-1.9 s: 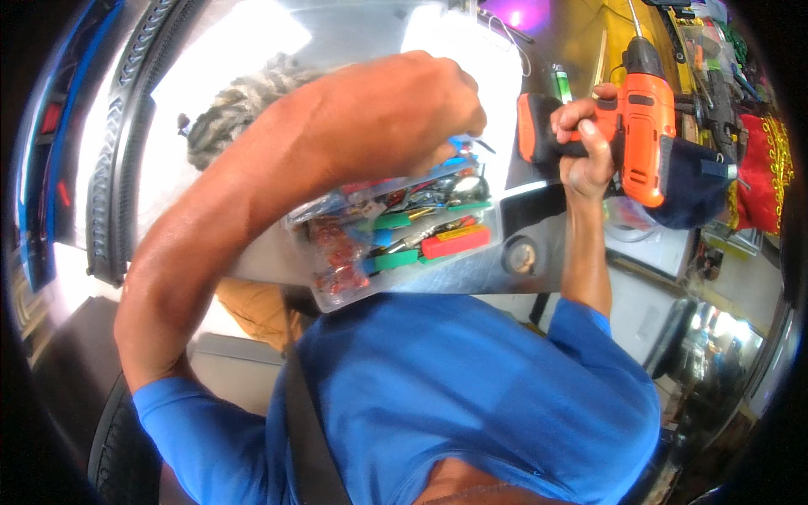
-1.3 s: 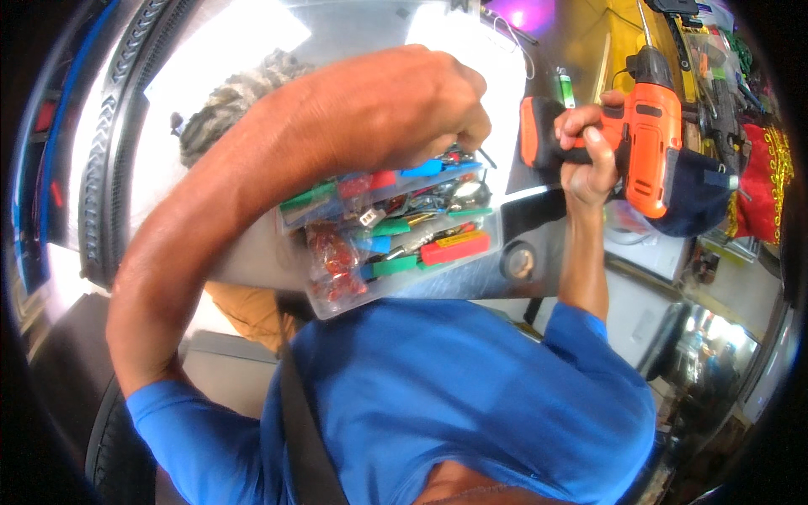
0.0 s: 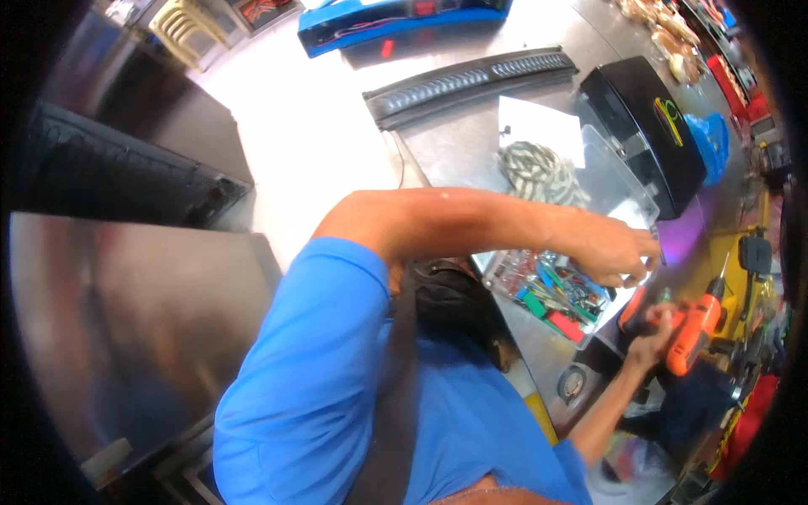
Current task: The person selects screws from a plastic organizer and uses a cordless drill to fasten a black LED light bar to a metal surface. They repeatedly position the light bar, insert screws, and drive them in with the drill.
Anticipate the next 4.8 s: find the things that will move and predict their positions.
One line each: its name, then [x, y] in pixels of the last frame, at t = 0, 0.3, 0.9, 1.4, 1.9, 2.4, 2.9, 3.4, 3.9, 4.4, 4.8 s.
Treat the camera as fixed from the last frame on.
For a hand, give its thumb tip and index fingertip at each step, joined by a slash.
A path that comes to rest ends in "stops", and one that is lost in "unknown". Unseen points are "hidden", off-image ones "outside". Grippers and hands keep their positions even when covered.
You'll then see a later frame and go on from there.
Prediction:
orange cordless drill: [692, 328] [694, 322] [762, 301] [507, 32] [488, 35] [457, 24] [376, 16] [412, 26] [385, 33] [397, 33] [430, 28]
black LED light bar: [473, 83] [473, 83] [473, 83] [473, 83] [473, 83] [473, 83] [473, 83] [464, 103] [465, 108] [456, 112] [435, 104]
small dark screw: hidden hidden hidden [386, 104] [392, 105] [387, 108] [388, 110] [392, 116] [395, 120] stops
left hand: [620, 289]/[625, 286] [639, 271]/[646, 266] [358, 115]/[356, 99] [386, 115]/[381, 95] [390, 115]/[389, 98] [388, 115]/[382, 88] [377, 115]/[380, 86] [380, 127]/[380, 86] [391, 135]/[384, 90] [409, 133]/[379, 84] [410, 131]/[380, 87]
right hand: [667, 311]/[684, 299] [670, 305]/[689, 294] [733, 293]/[745, 240] [485, 85]/[520, 45] [471, 90]/[494, 47] [449, 78]/[461, 29] [364, 79]/[376, 5] [411, 70]/[411, 35] [391, 81]/[386, 31] [411, 74]/[400, 28] [443, 64]/[435, 27]

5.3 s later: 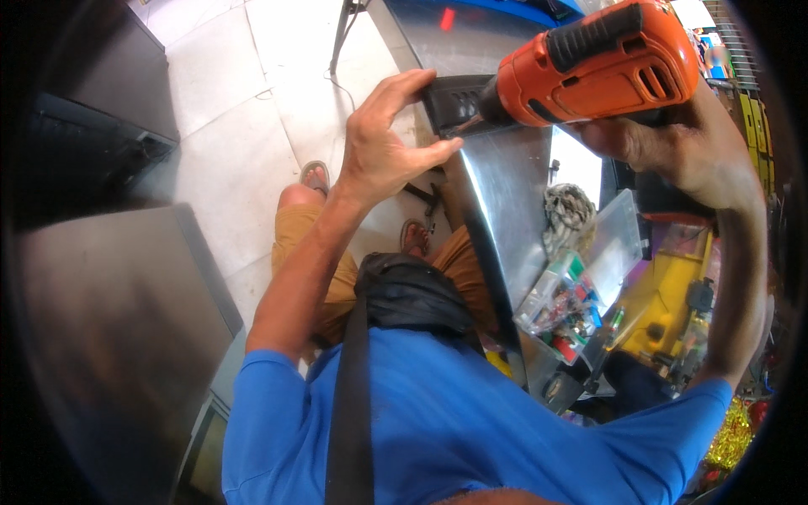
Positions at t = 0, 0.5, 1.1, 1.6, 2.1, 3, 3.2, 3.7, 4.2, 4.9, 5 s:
right hand: [603, 152]/[594, 79] [594, 159]/[591, 67] [593, 146]/[579, 88] [607, 140]/[587, 87] [609, 137]/[590, 88] [611, 140]/[599, 96] [612, 145]/[599, 99] [616, 140]/[600, 94] [595, 138]/[575, 77] [601, 143]/[592, 92] [598, 141]/[589, 88]

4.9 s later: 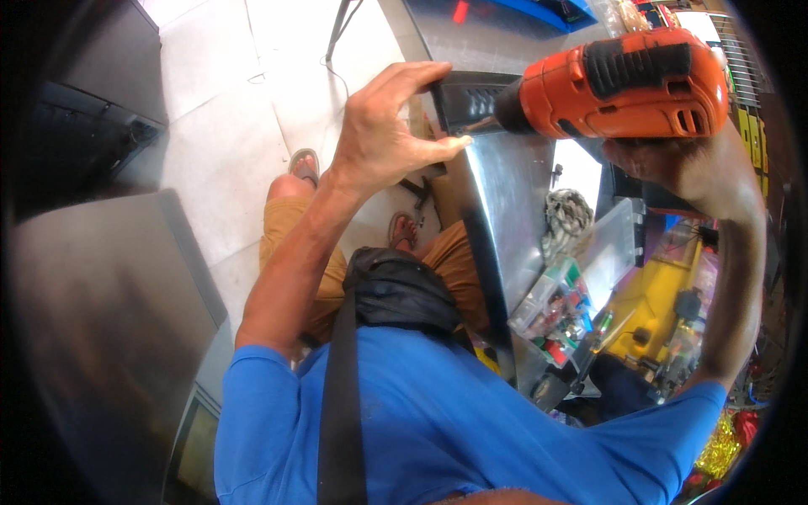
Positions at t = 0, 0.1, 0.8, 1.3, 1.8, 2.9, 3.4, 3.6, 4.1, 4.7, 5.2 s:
right hand: [613, 155]/[607, 102] [610, 153]/[604, 98] [611, 153]/[608, 105] [612, 156]/[608, 104] [601, 163]/[589, 95] [610, 158]/[600, 103] [618, 161]/[607, 103] stops

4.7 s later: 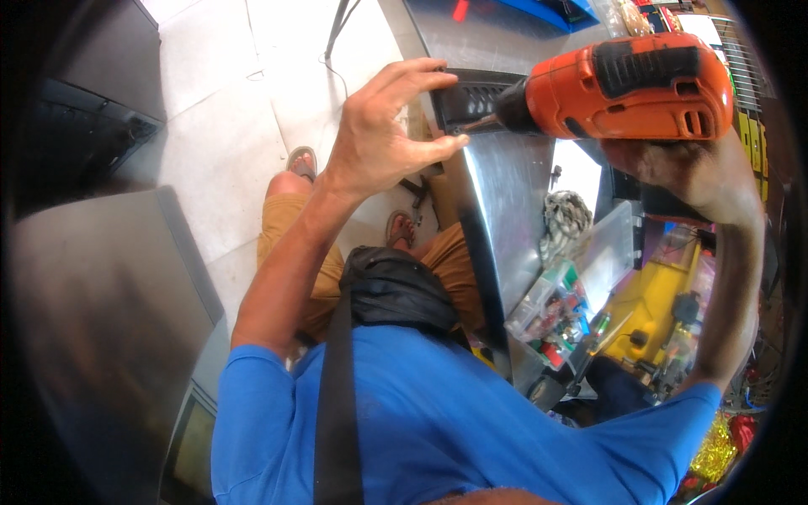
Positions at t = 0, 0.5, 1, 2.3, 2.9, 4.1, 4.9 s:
orange cordless drill: [625, 96] [621, 93] [594, 109] [529, 154] stops
black LED light bar: [480, 100] [475, 99] [513, 99] [499, 87] [497, 89] [462, 112] [458, 110]
left hand: [451, 143]/[445, 81] [447, 137]/[442, 84] [449, 135]/[441, 74] [448, 140]/[436, 71] [443, 137]/[434, 67] [455, 148]/[429, 68] [450, 144]/[425, 62]
right hand: [612, 155]/[600, 94] [609, 150]/[601, 95] [578, 140]/[599, 58] [464, 134]/[475, 132] [465, 144]/[467, 126] [448, 75]/[443, 66] [447, 71]/[439, 64]

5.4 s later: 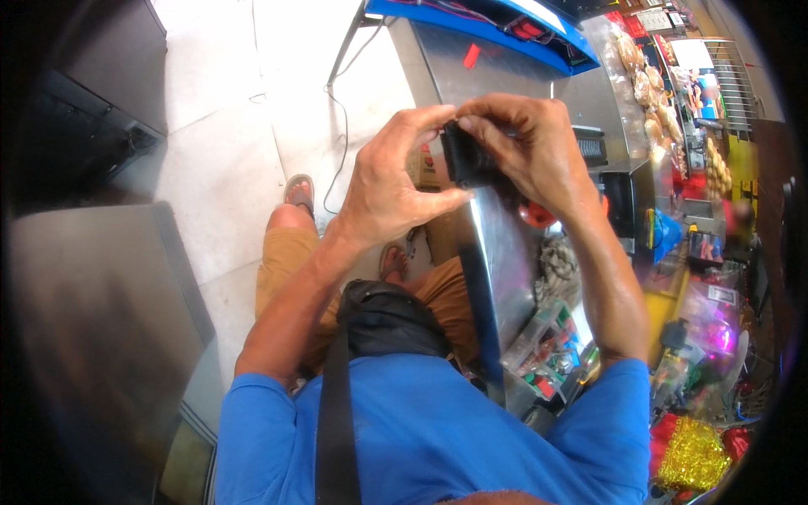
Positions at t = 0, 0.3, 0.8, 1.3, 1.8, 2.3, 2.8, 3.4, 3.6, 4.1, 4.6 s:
orange cordless drill: [537, 213] [537, 213] [537, 213] [537, 213] [537, 213] [537, 213] [537, 213] [537, 213] [537, 213] [548, 172] [642, 145]
black LED light bar: [476, 160] [476, 161] [477, 158] [478, 158] [490, 159] [492, 159] [491, 159] [503, 159] stops
left hand: [465, 195]/[449, 112] [465, 194]/[449, 111] [469, 188]/[453, 107] [472, 189]/[454, 106] [469, 187]/[456, 113] [470, 187]/[454, 114] [470, 186]/[455, 109] [450, 136]/[454, 113] [453, 126]/[454, 116] stops
right hand: [469, 121]/[463, 112] [470, 122]/[465, 115] [471, 120]/[468, 113] [472, 120]/[470, 112] [469, 118]/[464, 111] [470, 118]/[466, 113] [470, 119]/[465, 112] [461, 121]/[467, 117] [460, 121]/[470, 115] [554, 216]/[574, 147] [618, 191]/[620, 148]

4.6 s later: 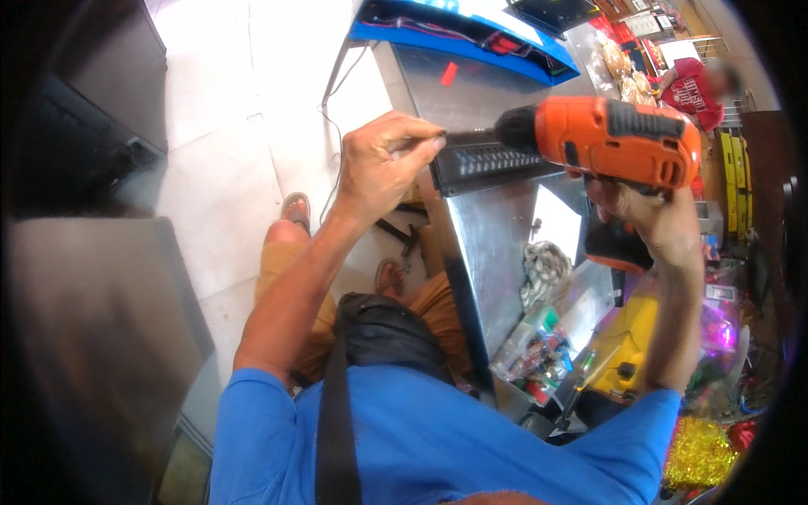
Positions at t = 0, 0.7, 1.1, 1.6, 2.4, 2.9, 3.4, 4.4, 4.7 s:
orange cordless drill: [612, 145] [593, 113] [584, 98] [580, 89] [570, 77] [570, 80] [571, 78] [568, 77] [561, 76]
left hand: [436, 143]/[438, 133] [438, 141]/[441, 133] [439, 143]/[441, 133] [460, 203]/[431, 107] [459, 201]/[436, 124] [460, 198]/[437, 124] [460, 199]/[436, 126] stops
right hand: [593, 193]/[593, 151] [591, 163]/[591, 119] [573, 148]/[569, 111] [566, 148]/[564, 111] [568, 137]/[562, 106] [571, 142]/[558, 111] [576, 141]/[561, 106] [566, 138]/[557, 106] [561, 140]/[552, 104]

